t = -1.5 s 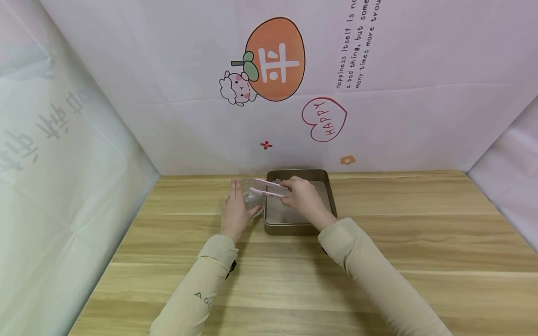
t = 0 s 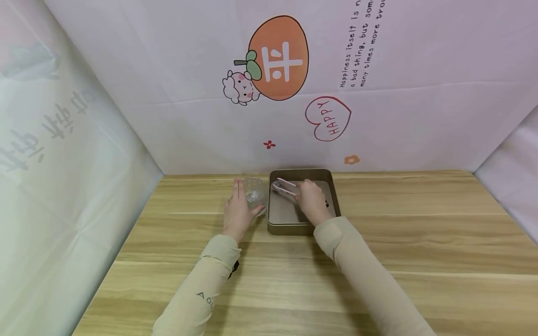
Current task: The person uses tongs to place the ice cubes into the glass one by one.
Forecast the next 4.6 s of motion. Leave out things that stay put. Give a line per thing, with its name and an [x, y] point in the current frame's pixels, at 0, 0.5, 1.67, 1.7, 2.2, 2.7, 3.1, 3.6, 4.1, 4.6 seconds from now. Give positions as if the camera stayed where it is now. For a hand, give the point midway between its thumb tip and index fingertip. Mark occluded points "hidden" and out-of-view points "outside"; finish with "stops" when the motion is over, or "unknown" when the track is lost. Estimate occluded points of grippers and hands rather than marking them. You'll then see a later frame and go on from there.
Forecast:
pink tongs: [289, 189] [287, 191] [288, 190] [288, 190] [289, 191] [298, 186] [298, 181] [283, 182] [277, 189] [276, 189]
clear ice cube: [277, 184] [277, 184] [275, 186] [275, 186] [276, 186] [282, 182] [279, 175] [264, 177] [257, 186] [258, 197]
right hand: [300, 192] [298, 194] [299, 192] [299, 192] [301, 193] [311, 189] [310, 185] [297, 186] [289, 191] [288, 192]

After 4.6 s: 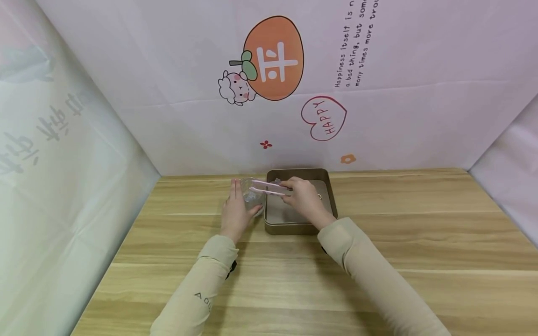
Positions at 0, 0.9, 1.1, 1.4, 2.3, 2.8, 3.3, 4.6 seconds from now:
pink tongs: [273, 189] [288, 175] [290, 180] [292, 185] [288, 190] [288, 190] [294, 185] [273, 188]
clear ice cube: [277, 181] [277, 181] [277, 181] [277, 181] [275, 185] [275, 186] [279, 181] [254, 184]
right hand: [285, 192] [301, 180] [303, 183] [304, 187] [298, 191] [299, 192] [304, 188] [285, 192]

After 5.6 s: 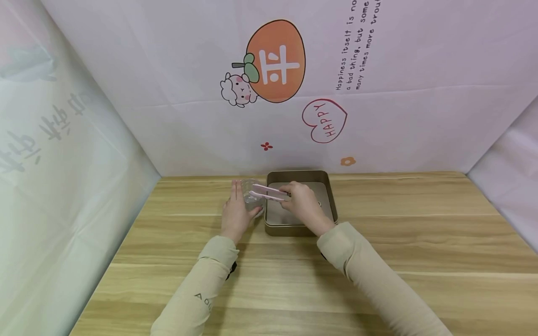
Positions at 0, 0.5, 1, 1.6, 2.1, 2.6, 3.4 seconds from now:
pink tongs: [272, 193] [272, 193] [277, 184] [317, 168] [359, 176] [372, 195] hidden
right hand: [285, 197] [285, 197] [291, 189] [331, 174] [370, 192] [379, 207] unknown

